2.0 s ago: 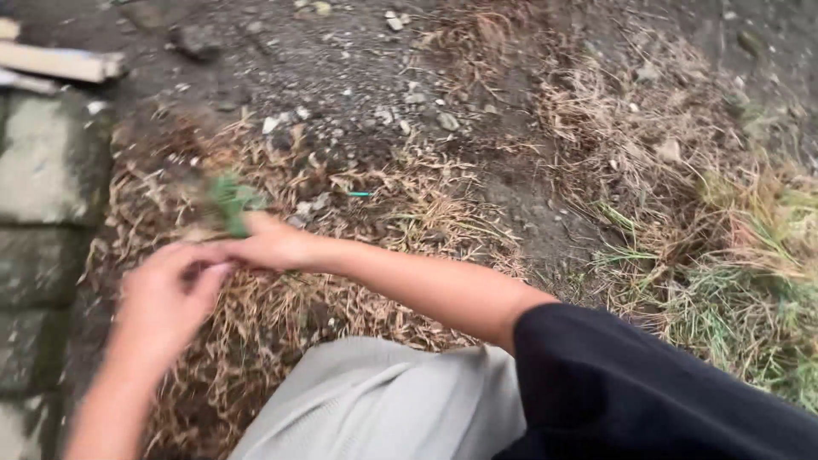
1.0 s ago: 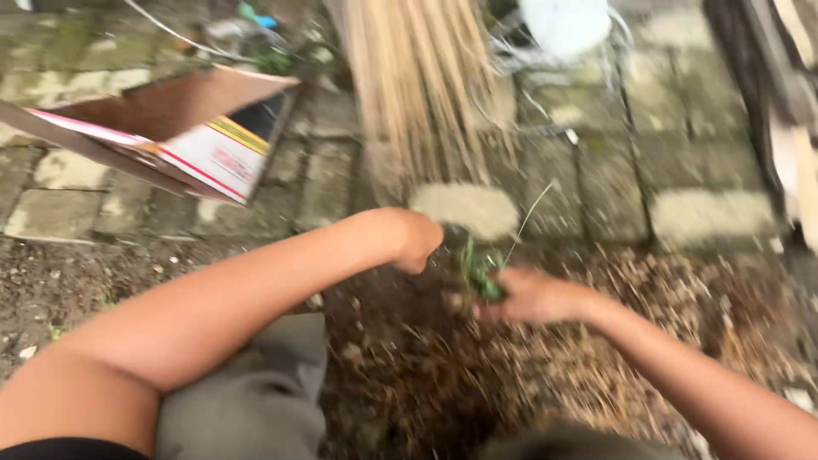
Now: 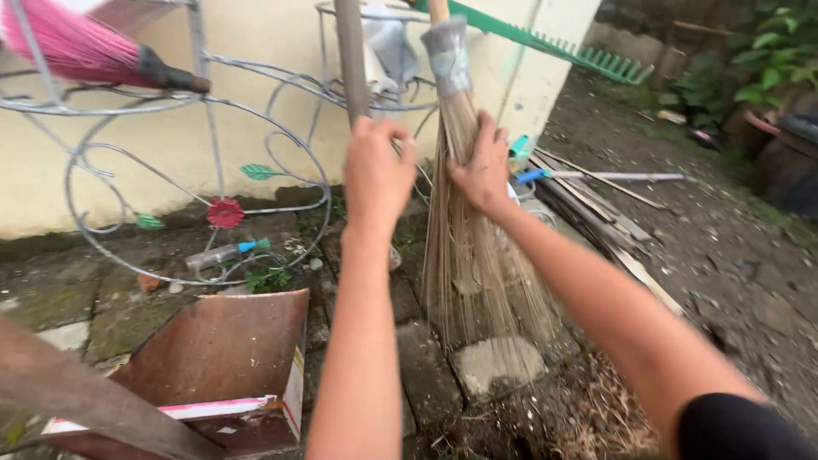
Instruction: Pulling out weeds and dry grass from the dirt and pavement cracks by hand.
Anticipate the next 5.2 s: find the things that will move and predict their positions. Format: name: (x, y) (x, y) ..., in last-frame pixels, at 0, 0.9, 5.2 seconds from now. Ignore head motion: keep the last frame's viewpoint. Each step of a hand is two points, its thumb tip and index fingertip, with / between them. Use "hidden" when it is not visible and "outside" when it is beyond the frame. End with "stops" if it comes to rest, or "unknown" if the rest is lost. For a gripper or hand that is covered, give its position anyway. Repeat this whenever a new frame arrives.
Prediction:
stick broom: (470, 192) (686, 190) hidden
wooden-handled hoe: (360, 160) (379, 264) hidden
left hand: (417, 151)/(409, 145) (368, 236)/(339, 211) (460, 351)/(458, 343)
right hand: (452, 161)/(491, 109) (657, 194)/(722, 154) unknown

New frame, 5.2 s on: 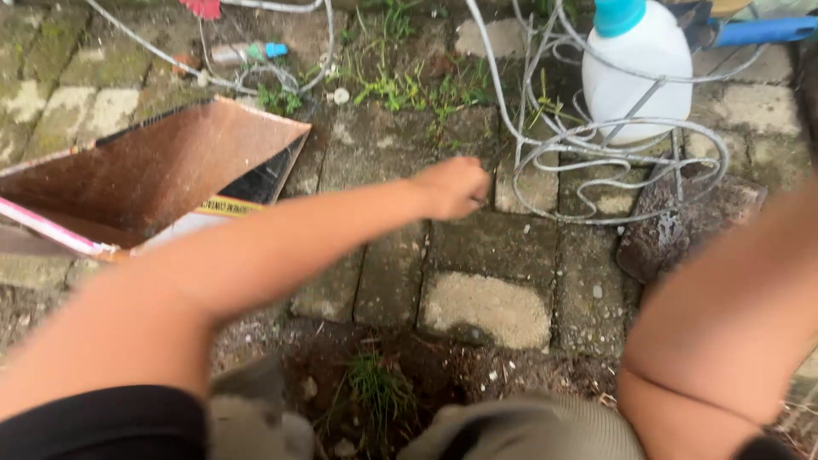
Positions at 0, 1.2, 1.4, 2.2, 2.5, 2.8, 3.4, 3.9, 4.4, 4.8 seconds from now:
thin weed sprig: hidden hidden hidden (561, 158) (560, 159) (529, 180) (445, 218) stops
left hand: (473, 205)/(475, 197) (461, 142)/(459, 121) (457, 144)/(458, 123) (458, 140)/(460, 120) (457, 140)/(459, 118) (456, 141)/(458, 117) (416, 121)/(413, 106) (425, 133)/(420, 119) stops

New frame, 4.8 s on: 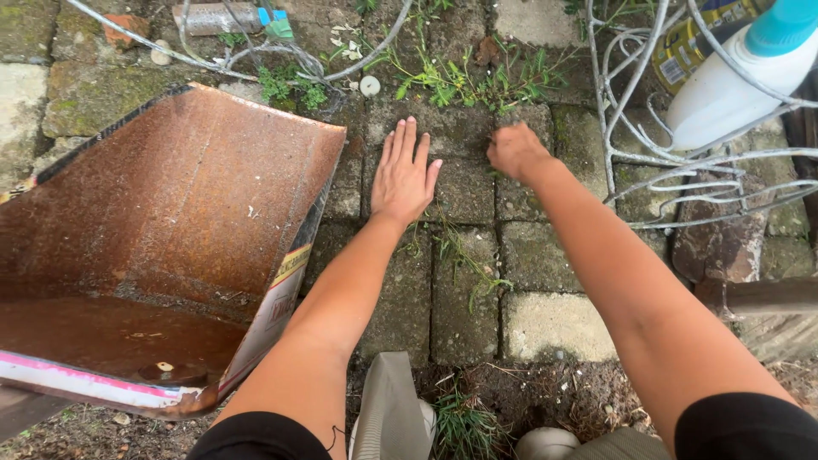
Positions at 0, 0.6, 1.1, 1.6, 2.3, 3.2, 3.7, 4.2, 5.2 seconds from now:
sprawling leafy weed: (473, 82) (473, 82) (473, 82) (473, 82) (553, 78) (558, 95) (528, 103) (545, 123) (448, 243)
left hand: (439, 159)/(423, 132) (437, 160)/(423, 132) (438, 158)/(421, 122) (433, 159)/(417, 125) (433, 159)/(420, 128) (432, 158)/(418, 128) (432, 158)/(418, 127) (435, 162)/(420, 131) (412, 156)/(403, 128)
right hand: (490, 149)/(500, 148) (499, 163)/(508, 163) (471, 220)/(476, 206) (428, 120)/(428, 107) (495, 101)/(502, 73) (469, 82)/(512, 97) (481, 84)/(501, 84) (502, 107)/(505, 106) (439, 182)/(460, 168)

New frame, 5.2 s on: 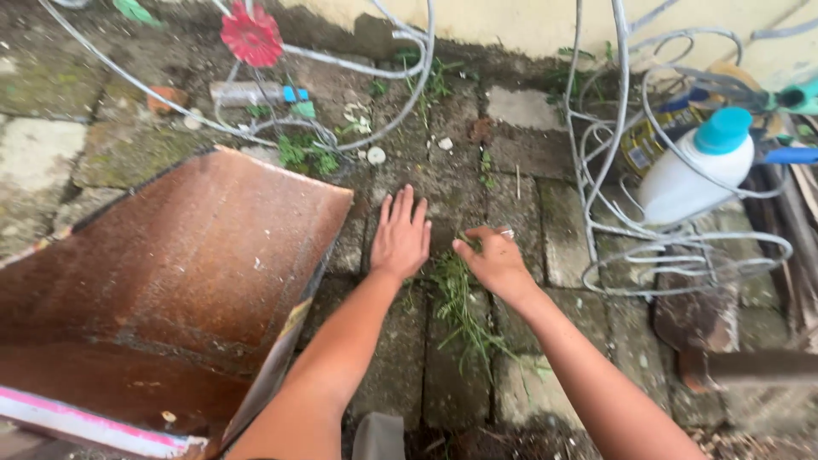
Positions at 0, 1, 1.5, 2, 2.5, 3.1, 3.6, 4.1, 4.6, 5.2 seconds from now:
sprawling leafy weed: (463, 300) (433, 297) stops
left hand: (429, 222)/(421, 198) (425, 223)/(411, 192) (424, 225)/(417, 195) (419, 224)/(408, 187) (418, 228)/(406, 189) (414, 221)/(401, 193) (282, 185)/(267, 168) (265, 169)/(235, 149) (263, 173)/(254, 157) (271, 176)/(249, 164)
right hand: (454, 245)/(471, 234) (314, 126)/(317, 128) (354, 199)/(351, 188) (335, 145)/(334, 128) (342, 126)/(346, 125) (463, 245)/(475, 236) (400, 267)/(406, 259) (381, 273)/(400, 260) (382, 268)/(401, 257) (316, 172)/(330, 135)

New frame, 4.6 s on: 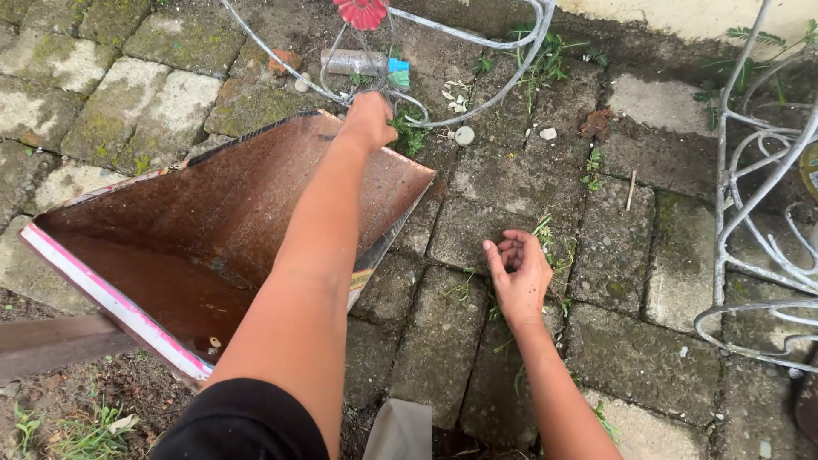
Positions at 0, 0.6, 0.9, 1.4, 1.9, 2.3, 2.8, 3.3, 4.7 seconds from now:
small bushy weed: (410, 132) (410, 132) (410, 132) (407, 105) (408, 101) (402, 102) (404, 105) (437, 61) (495, 234)
left hand: (391, 134)/(386, 119) (397, 138)/(380, 125) (401, 125)/(387, 123) (403, 123)/(396, 127) (409, 122)/(402, 126) (394, 118)/(394, 115) (371, 81)/(370, 87) (373, 88)/(370, 92) (412, 185)/(362, 131)
right hand: (486, 243)/(508, 237) (439, 138)/(459, 102) (415, 139)/(415, 94) (426, 123)/(417, 108) (434, 102)/(425, 93) (416, 121)/(410, 99) (417, 104)/(415, 92) (449, 69)/(459, 64) (438, 122)/(437, 108)

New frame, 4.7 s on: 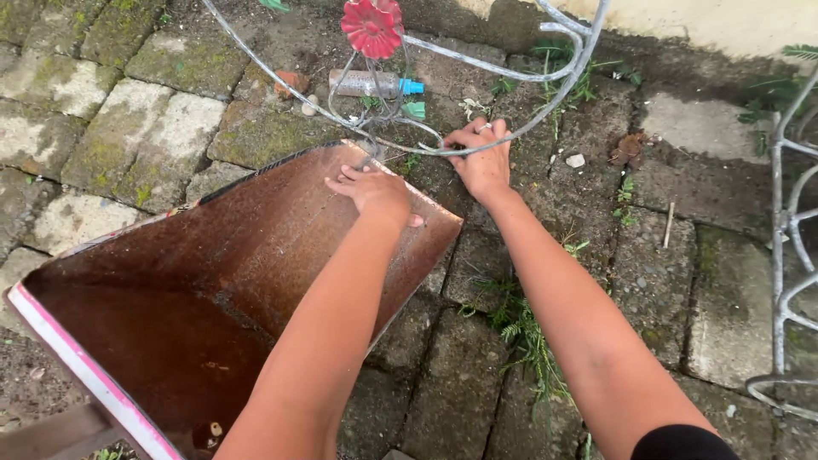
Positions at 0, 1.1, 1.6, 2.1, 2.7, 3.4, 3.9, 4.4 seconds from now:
right hand: (447, 160)/(446, 146) (417, 168)/(414, 157) (422, 170)/(420, 162) (509, 220)/(514, 210) (439, 150)/(434, 140) (433, 156)/(433, 142) (427, 154)/(430, 146) (432, 137)/(438, 133)

